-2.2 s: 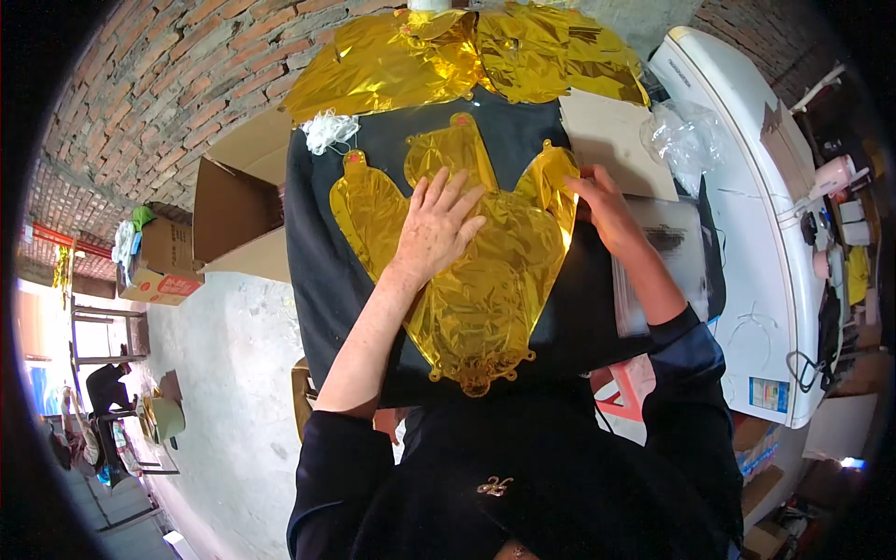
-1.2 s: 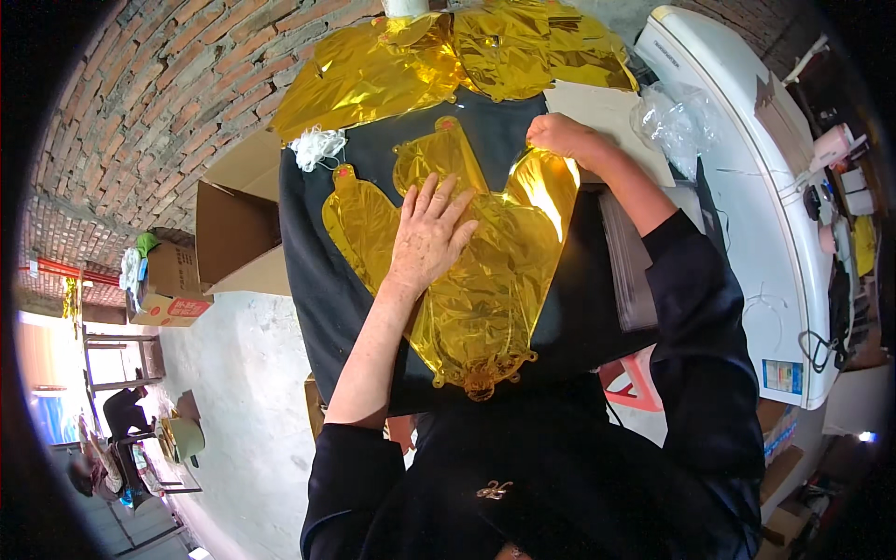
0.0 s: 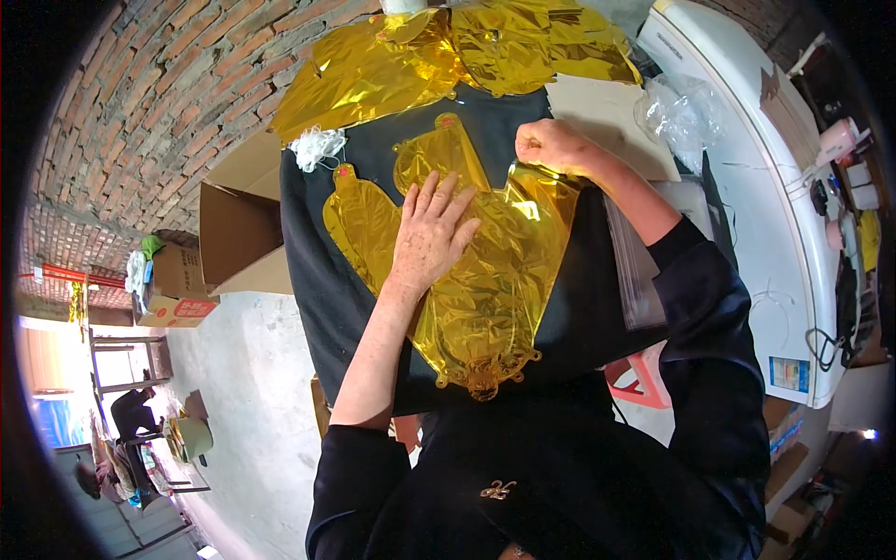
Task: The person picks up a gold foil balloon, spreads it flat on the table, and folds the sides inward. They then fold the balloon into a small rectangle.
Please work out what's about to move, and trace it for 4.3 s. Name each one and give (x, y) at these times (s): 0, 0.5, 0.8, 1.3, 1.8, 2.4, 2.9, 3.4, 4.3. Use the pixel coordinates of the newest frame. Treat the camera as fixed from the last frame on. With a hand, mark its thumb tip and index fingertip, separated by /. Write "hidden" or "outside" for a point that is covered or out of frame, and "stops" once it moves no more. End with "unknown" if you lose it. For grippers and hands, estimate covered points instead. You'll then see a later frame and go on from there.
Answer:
right hand: (517, 157)/(521, 153) (523, 150)/(533, 133) (559, 173)/(550, 140) (560, 211)/(545, 189) (520, 234)/(507, 213) (502, 253)/(485, 240) (501, 242)/(483, 234) (516, 213)/(502, 195) (504, 225)/(490, 205)

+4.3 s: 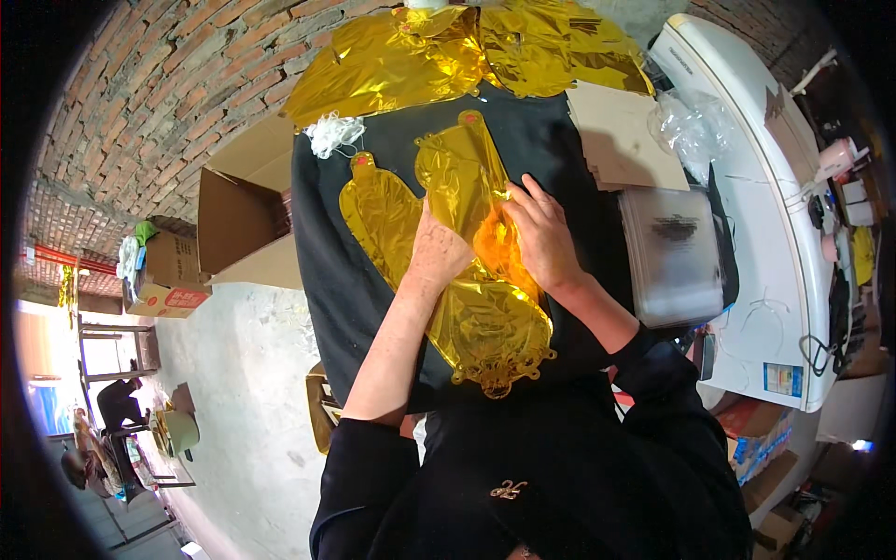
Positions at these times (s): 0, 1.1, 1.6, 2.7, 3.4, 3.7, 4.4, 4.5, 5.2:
left hand: (485, 222)/(486, 189) (472, 219)/(474, 200) (482, 354)/(471, 292) (468, 325)/(463, 317) (479, 368)/(490, 367) (496, 384)/(502, 361) (496, 374)/(506, 357) stops
right hand: (520, 223)/(507, 203) (525, 223)/(505, 193) (521, 217)/(501, 188) stops

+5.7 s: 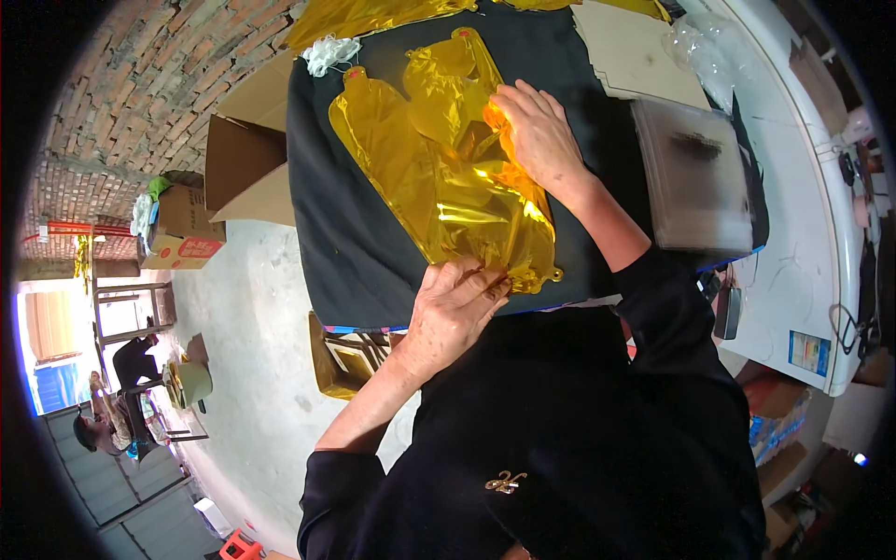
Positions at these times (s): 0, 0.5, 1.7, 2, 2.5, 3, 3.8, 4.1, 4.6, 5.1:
left hand: (499, 304)/(503, 283) (499, 311)/(503, 290) (504, 157)/(475, 109) (504, 157)/(474, 110) (492, 139)/(466, 98) (497, 128)/(493, 96) (495, 134)/(496, 96) (495, 133)/(495, 96) (498, 132)/(488, 89) (360, 137)/(328, 115)
right hand: (519, 126)/(497, 94) (518, 128)/(498, 96) (523, 124)/(505, 95) (537, 131)/(520, 106) (516, 151)/(503, 121) (517, 157)/(504, 121) (525, 315)/(527, 255) (499, 148)/(486, 125) (505, 107)/(498, 89) (487, 120)/(474, 108)

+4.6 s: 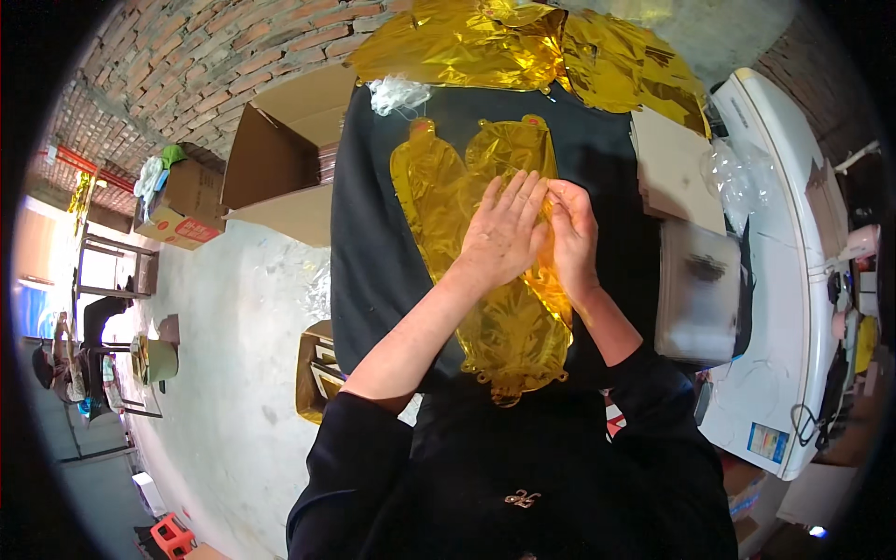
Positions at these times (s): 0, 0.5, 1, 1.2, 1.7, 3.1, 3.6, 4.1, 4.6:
left hand: (541, 225)/(542, 181) (415, 198)/(387, 163) (432, 213)/(409, 188) (450, 204)/(431, 174) (514, 231)/(459, 166) (492, 263)/(488, 219) (525, 258)/(523, 208) (480, 226)/(475, 185) (504, 246)/(495, 195)
right hand: (553, 203)/(551, 183) (533, 210)/(526, 197) (530, 210)/(523, 196) (528, 211)/(520, 196) (530, 204)/(526, 191) (533, 202)/(546, 168) (535, 204)/(532, 173) (528, 205)/(536, 170) (525, 211)/(534, 170)

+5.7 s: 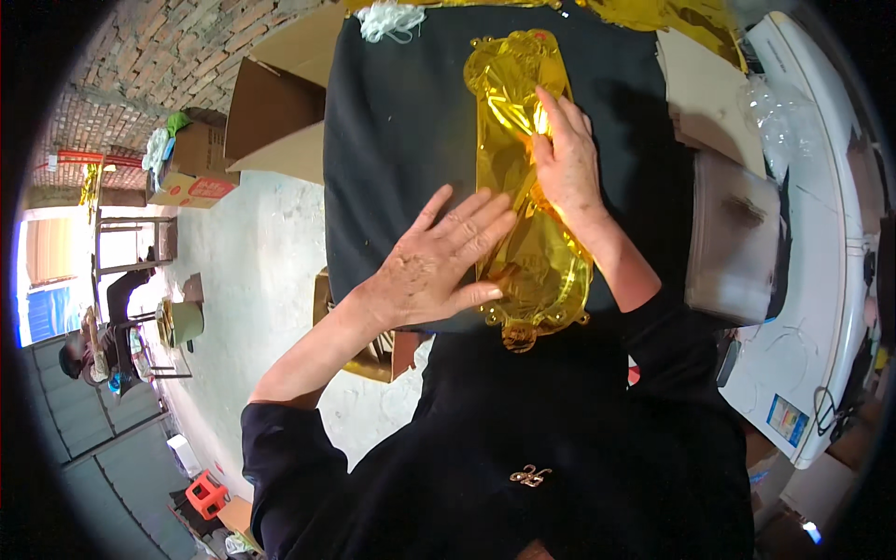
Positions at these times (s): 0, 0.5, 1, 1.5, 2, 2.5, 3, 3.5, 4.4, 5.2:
gold foil balloon: (528, 189) (526, 184) (532, 185) (533, 186) (534, 179) (530, 178) (531, 184) (532, 178) stops
left hand: (502, 285)/(511, 205) (536, 155)/(520, 103) (538, 165)/(532, 112) unknown
right hand: (538, 133)/(539, 86) (545, 134)/(542, 88) (557, 110)/(560, 81) (549, 67)/(548, 51) (540, 66)/(537, 61) (518, 54)/(514, 50) (538, 64)/(527, 42) (502, 137)/(476, 115) (499, 94)/(480, 52) (519, 53)/(506, 22)

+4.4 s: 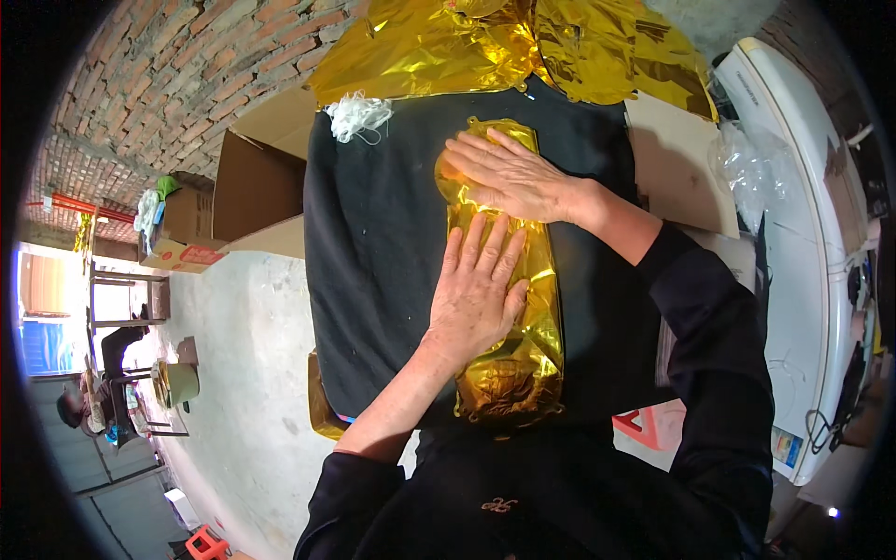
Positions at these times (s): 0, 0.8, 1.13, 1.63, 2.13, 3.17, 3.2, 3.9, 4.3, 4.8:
gold foil balloon: (504, 273) (505, 280) (504, 281) (504, 282) (505, 279) (512, 284) (509, 283) (504, 294) stops
left hand: (523, 282)/(519, 228) (531, 284)/(517, 221) (536, 286)/(525, 225) (533, 283)/(525, 226) (532, 284)/(521, 226) (536, 281)/(525, 229) (532, 279)/(523, 229) (508, 267)/(514, 224) (512, 263)/(519, 218) (523, 274)/(527, 222)
right hand: (470, 195)/(449, 149) (488, 149)/(474, 115) (448, 172)/(428, 151) (531, 132)/(521, 114) (516, 169)/(533, 172) (528, 172)/(535, 166) (529, 187)/(531, 180) (557, 329)/(546, 316) (563, 343)/(556, 333) (563, 315)/(555, 280)

